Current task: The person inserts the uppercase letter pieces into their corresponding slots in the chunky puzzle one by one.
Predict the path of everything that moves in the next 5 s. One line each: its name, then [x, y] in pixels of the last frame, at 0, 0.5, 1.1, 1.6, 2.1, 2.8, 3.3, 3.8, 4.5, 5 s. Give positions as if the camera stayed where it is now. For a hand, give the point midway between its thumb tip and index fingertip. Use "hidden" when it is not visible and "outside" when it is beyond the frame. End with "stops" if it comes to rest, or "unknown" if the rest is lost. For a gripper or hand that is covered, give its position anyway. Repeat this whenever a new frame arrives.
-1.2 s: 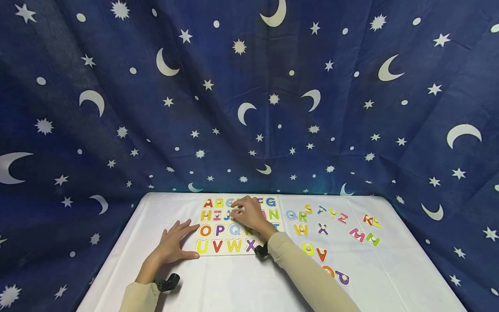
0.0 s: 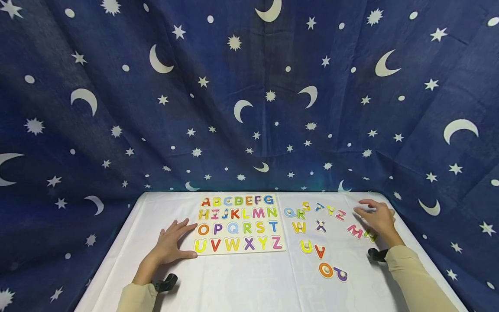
red-orange letter K piece: [366, 216] [366, 216] [366, 216] [360, 211] [330, 199] [283, 198] [255, 204] [235, 213] stops
right hand: [361, 207] [370, 216] [371, 218] [365, 212] [334, 199] [284, 199] [257, 205] [237, 212] [233, 214] [233, 214]

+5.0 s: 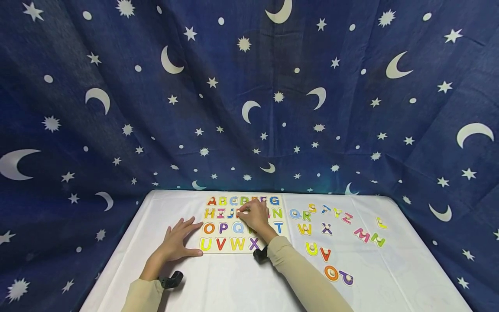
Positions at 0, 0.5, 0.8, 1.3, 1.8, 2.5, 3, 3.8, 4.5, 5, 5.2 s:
yellow letter L piece: [380, 223] [380, 223] [380, 223] [380, 223] [380, 223] [381, 221] [380, 220] [358, 206] [311, 195] [280, 199] [271, 201]
right hand: [239, 214] [253, 209] [284, 202] [333, 200] [373, 212] [385, 223] [386, 223] [362, 208] [315, 198] [282, 200] [273, 203]

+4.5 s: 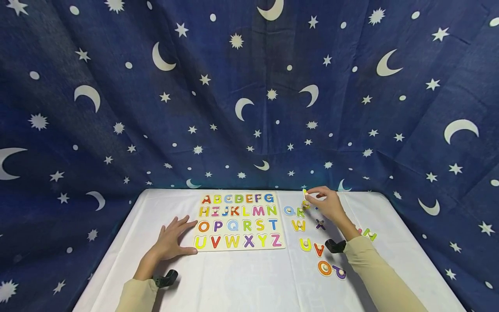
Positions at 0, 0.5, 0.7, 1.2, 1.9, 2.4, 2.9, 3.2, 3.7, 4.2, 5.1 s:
yellow letter L piece: [305, 192] [274, 197] [266, 199] [248, 209] stops
right hand: [309, 195] [276, 198] [267, 201] [249, 209] [244, 212] [244, 211] [248, 209] [260, 204] [292, 203] [332, 209] [357, 230]

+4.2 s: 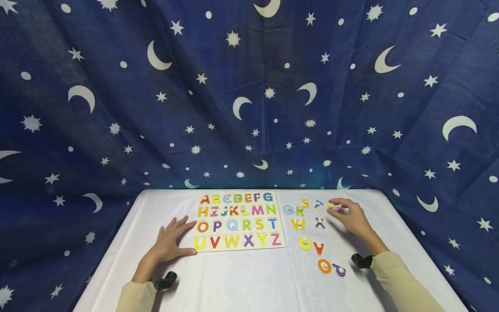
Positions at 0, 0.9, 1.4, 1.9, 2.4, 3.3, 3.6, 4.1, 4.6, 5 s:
pink letter M piece: [353, 228] [353, 228] [353, 226] [353, 226] [343, 215] [296, 201] [281, 202] [259, 208] stops
right hand: [331, 207] [356, 228] [358, 229] [358, 230] [349, 216] [298, 201] [282, 202] [264, 207] [258, 210] [258, 209]

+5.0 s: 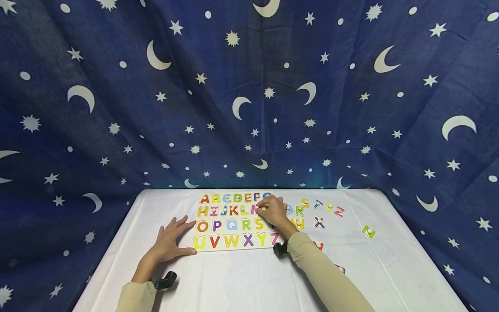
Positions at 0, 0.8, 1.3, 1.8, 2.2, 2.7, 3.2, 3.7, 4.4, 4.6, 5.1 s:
green letter N piece: [368, 231] [368, 231] [368, 231] [368, 231] [369, 231] [368, 230] [368, 230] [359, 223] [320, 199] [308, 199] [282, 203]
right hand: [257, 209] [271, 203] [323, 207] [363, 222] [372, 234] [373, 235] [373, 235] [365, 225] [325, 200] [313, 199] [284, 202]

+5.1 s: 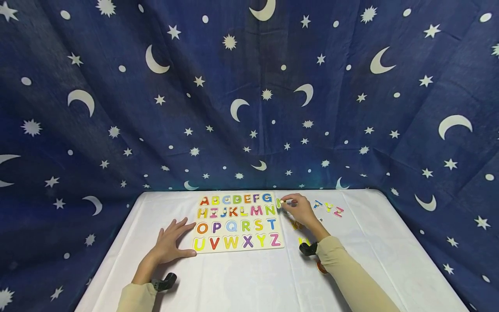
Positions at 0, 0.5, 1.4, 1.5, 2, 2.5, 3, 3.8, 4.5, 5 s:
green letter N piece: [281, 204] [269, 209] stops
orange letter O piece: [321, 267] [321, 267] [321, 267] [321, 267] [321, 267] [321, 267] [321, 267] [321, 267] [322, 264] [310, 250]
right hand: [284, 203] [273, 209] [271, 211] [271, 211] [277, 202] [293, 210] [313, 232] [326, 266] [325, 267] [312, 252]

